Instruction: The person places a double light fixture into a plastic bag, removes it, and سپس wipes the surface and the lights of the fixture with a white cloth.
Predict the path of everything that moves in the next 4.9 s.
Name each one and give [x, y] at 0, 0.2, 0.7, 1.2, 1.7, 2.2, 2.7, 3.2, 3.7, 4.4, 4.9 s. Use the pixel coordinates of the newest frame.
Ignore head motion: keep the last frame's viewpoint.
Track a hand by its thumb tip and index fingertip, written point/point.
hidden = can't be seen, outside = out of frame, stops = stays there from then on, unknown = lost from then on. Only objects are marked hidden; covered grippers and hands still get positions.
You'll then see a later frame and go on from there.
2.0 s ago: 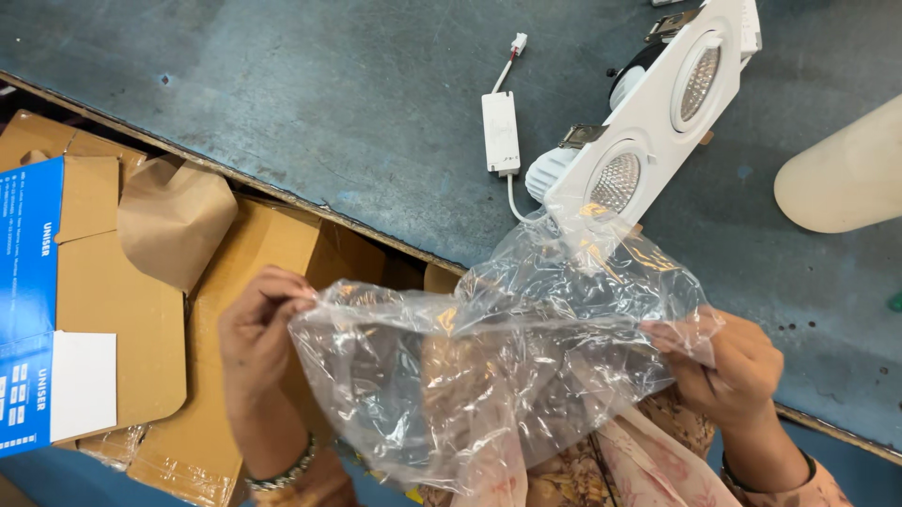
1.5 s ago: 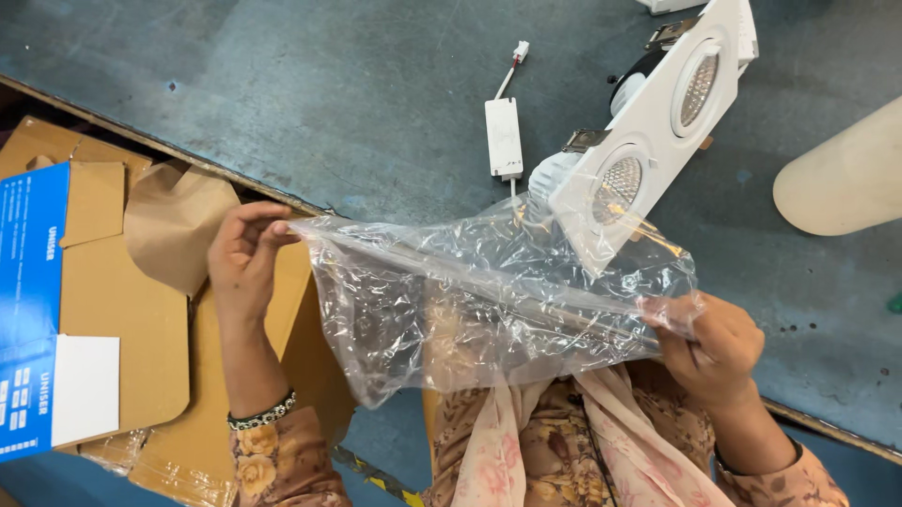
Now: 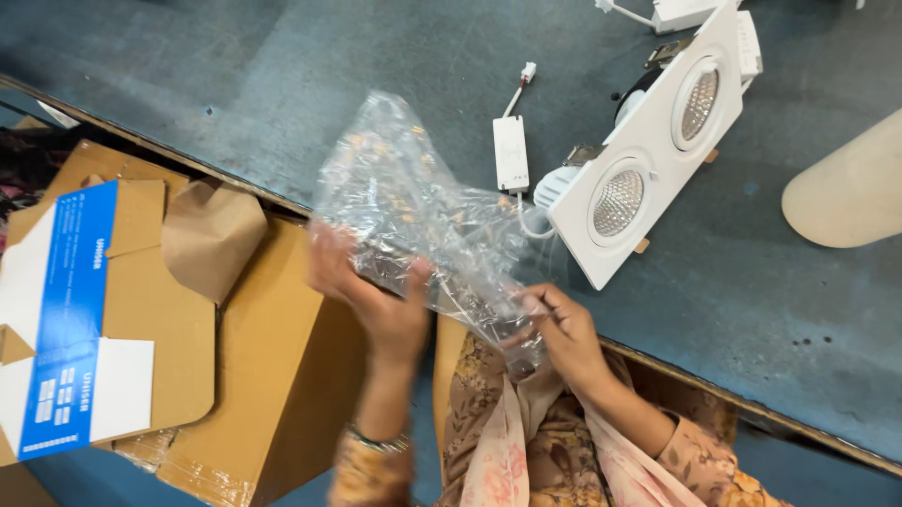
clear plastic bag: [423, 225] [423, 212] [407, 177] [396, 160] [389, 166] stops
white double light fixture: [648, 148] [648, 148] [648, 148] [648, 148] [654, 158] [674, 126] [648, 228] [635, 220] stops
left hand: [430, 260]/[332, 234] [534, 317]/[474, 253] [467, 204]/[464, 184] [466, 192]/[463, 174] [419, 178]/[427, 168] [409, 182]/[418, 169] [397, 187]/[406, 171] [402, 186]/[413, 175] [405, 184]/[417, 173] stops
right hand: [530, 304]/[518, 307] [510, 315]/[498, 311] [527, 347]/[516, 318] [702, 168]/[686, 136] [676, 130]/[683, 103] [668, 167]/[692, 168] [639, 292]/[635, 272] [563, 98]/[554, 78] [568, 115]/[549, 92] [638, 199]/[644, 164] [650, 207]/[653, 163]

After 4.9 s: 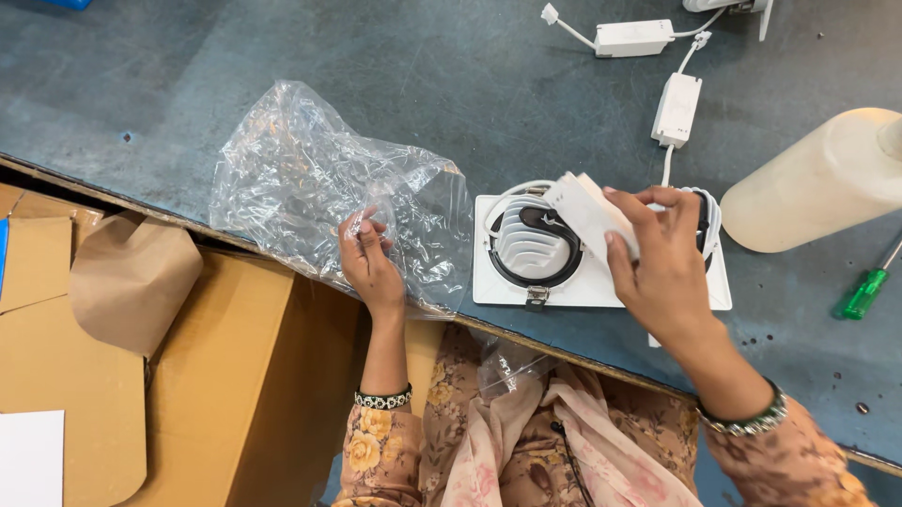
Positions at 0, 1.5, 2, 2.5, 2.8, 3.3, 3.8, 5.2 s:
right hand: [611, 234]/[613, 193] [651, 100]/[675, 61] [646, 220]/[592, 218] [639, 206]/[611, 189] [618, 161]/[597, 120] [548, 181]/[545, 160] [561, 168]/[559, 167] [620, 281]/[568, 176]

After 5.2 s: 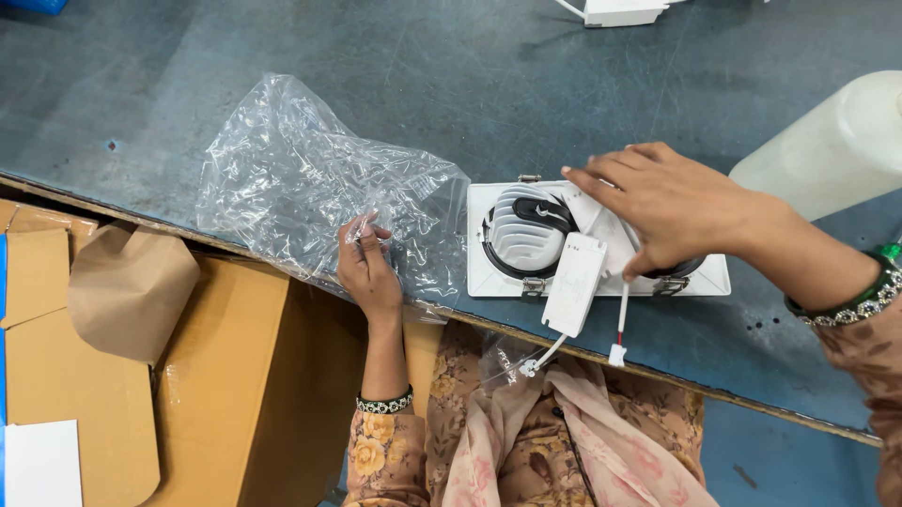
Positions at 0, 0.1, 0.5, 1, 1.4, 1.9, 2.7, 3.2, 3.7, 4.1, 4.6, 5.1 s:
clear plastic bag: [328, 190] [328, 190] [328, 186] [331, 186] [330, 186] [329, 185] [376, 191] [368, 175] [401, 192] [411, 130] [426, 162] [435, 191]
white double light fixture: [598, 237] [597, 238] [600, 240] [597, 237] [597, 237] [597, 237] [609, 254] [604, 275] [687, 250] [596, 288] [614, 267] [563, 288]
left hand: [364, 224]/[373, 214] [365, 226]/[374, 215] [368, 225]/[377, 214] [370, 225]/[379, 216] [368, 224]/[377, 213] [369, 226]/[378, 215] [482, 223]/[484, 208] [439, 204]/[437, 188] [489, 174]/[486, 164] [546, 133]/[531, 133] [570, 178]/[549, 172] [663, 202]/[651, 200]
right hand: [627, 279]/[569, 170] [618, 275]/[570, 179] [614, 286]/[573, 199] [605, 337]/[555, 281] [600, 299]/[552, 288] [677, 258]/[614, 244] [736, 236]/[708, 244] [757, 284]/[716, 274] [876, 307]/[821, 266] [747, 321]/[702, 303] [733, 316]/[689, 291] [682, 318]/[635, 303]

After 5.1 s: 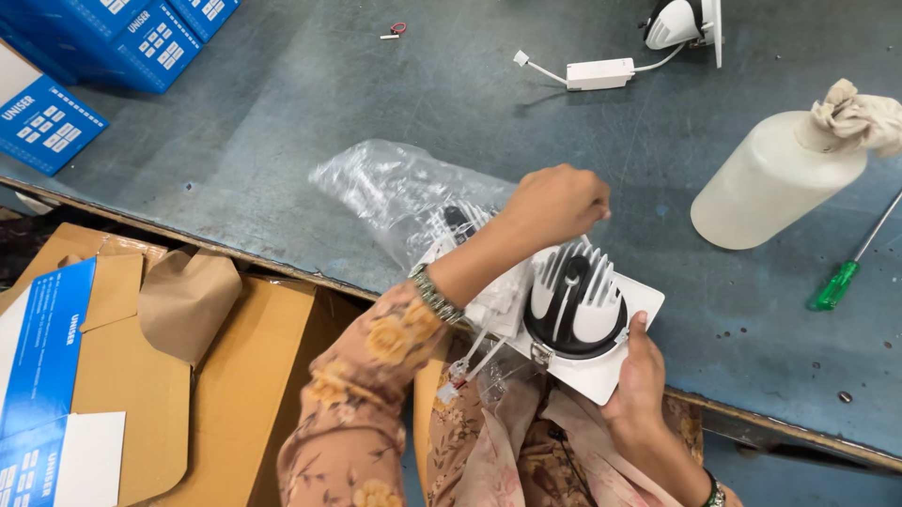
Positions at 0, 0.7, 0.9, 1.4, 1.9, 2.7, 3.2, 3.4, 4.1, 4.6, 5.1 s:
clear plastic bag: [430, 204] [468, 196] [471, 208] [476, 211] [477, 216] [458, 207] [432, 205] [437, 206] [413, 209] [418, 201] [402, 155]
white double light fixture: [538, 289] [521, 265] [519, 270] [510, 254] [500, 246] [468, 211] [437, 213] [438, 211] [417, 208] [423, 202] [404, 154]
left hand: [603, 209]/[597, 210] [592, 287]/[597, 277] [525, 307]/[531, 287] [461, 308]/[452, 294] [438, 316]/[440, 313] [465, 323]/[462, 318] [409, 317]/[409, 315] [416, 324]/[422, 332] [394, 317]/[411, 322] [439, 275]/[410, 206] [445, 153]/[449, 142]
right hand: [642, 315]/[607, 308] [609, 316]/[582, 303] [609, 313]/[584, 300] [602, 303]/[574, 288] [587, 290]/[566, 273] [542, 246]/[518, 229] [505, 250]/[467, 238] [502, 246]/[463, 238] [497, 325]/[482, 315] [549, 297]/[540, 287] [574, 302]/[566, 296]

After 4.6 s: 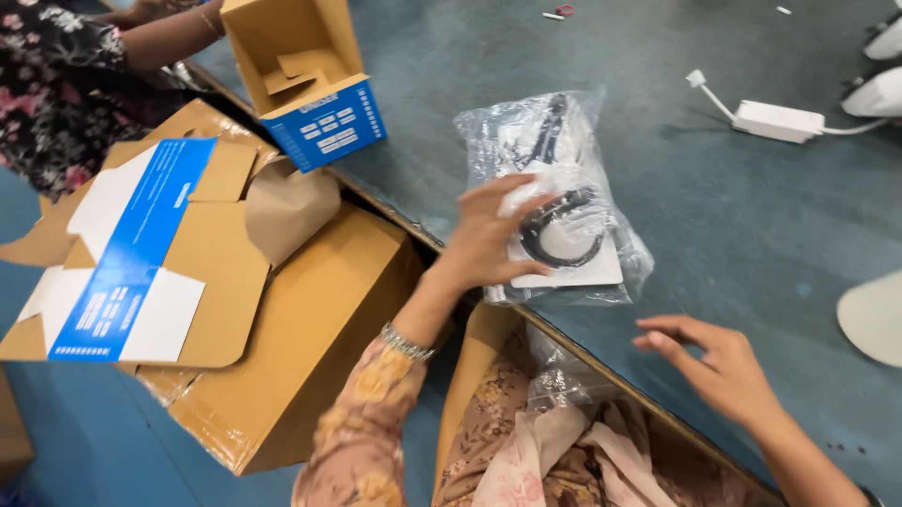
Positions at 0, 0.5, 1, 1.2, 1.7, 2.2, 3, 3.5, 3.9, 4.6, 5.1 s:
clear plastic bag: [550, 194] [530, 141] [390, 8] [406, 28] stops
white double light fixture: [554, 197] [532, 141] [390, 10] [409, 31] stops
white double light fixture: [878, 73] [878, 73] [878, 73] [878, 73] [878, 73] [878, 73] [871, 48] [689, 138] [692, 161] [661, 192] [656, 194]
white plastic bottle: [874, 315] [874, 315] [874, 315] [874, 315] [874, 315] [874, 315] [874, 315] [874, 315] [874, 315] [874, 315] outside
left hand: [549, 277]/[548, 198] [577, 151]/[585, 140] [439, 6]/outside [264, 8]/outside [520, 155]/[520, 151] [706, 186]/[718, 161] [695, 179]/[692, 177] [465, 229]/[466, 227] [552, 213]/[541, 160] [582, 214]/[576, 187] [576, 218]/[569, 193]
right hand: [655, 336]/[643, 322] [665, 346]/[655, 336] [654, 357]/[647, 349] [646, 360]/[641, 351] [647, 364]/[646, 350] [633, 359]/[634, 347] [639, 364]/[637, 350] [639, 372]/[636, 358] [665, 376]/[662, 361] outside outside

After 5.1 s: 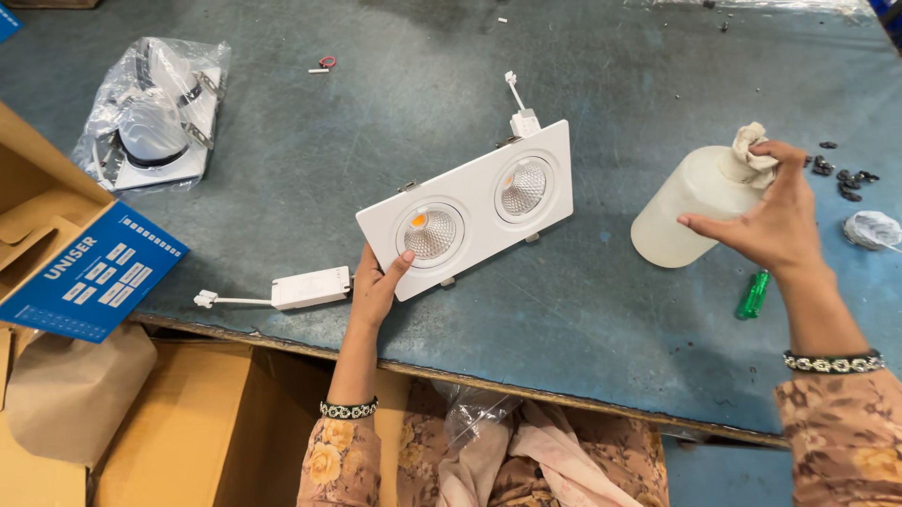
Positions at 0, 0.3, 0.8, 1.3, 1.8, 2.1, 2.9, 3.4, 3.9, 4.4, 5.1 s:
white plastic bottle: [696, 206] [748, 204] [731, 200] [685, 221] stops
white cloth: [755, 154] [782, 154] [833, 155] [757, 140] [572, 284] [562, 295] [586, 298] [547, 309] [541, 318] [585, 334] [555, 305]
left hand: [410, 254]/[398, 231] [412, 255]/[395, 227] [412, 254]/[397, 225] [412, 254]/[397, 227] [527, 308]/[512, 264] [528, 292]/[524, 275] [507, 299]/[518, 274] [532, 294]/[536, 278] [519, 334]/[504, 287] [510, 324]/[505, 307] [587, 395]/[583, 341]
right hand: [687, 221]/[766, 159] [818, 199]/[790, 173] [739, 202]/[788, 167] [774, 149]/[775, 140] [603, 252]/[590, 251] [611, 267]/[597, 269] [653, 278]/[616, 254] [586, 323]/[584, 275] [584, 327]/[587, 308] [622, 297]/[616, 298] [585, 316]/[574, 311]

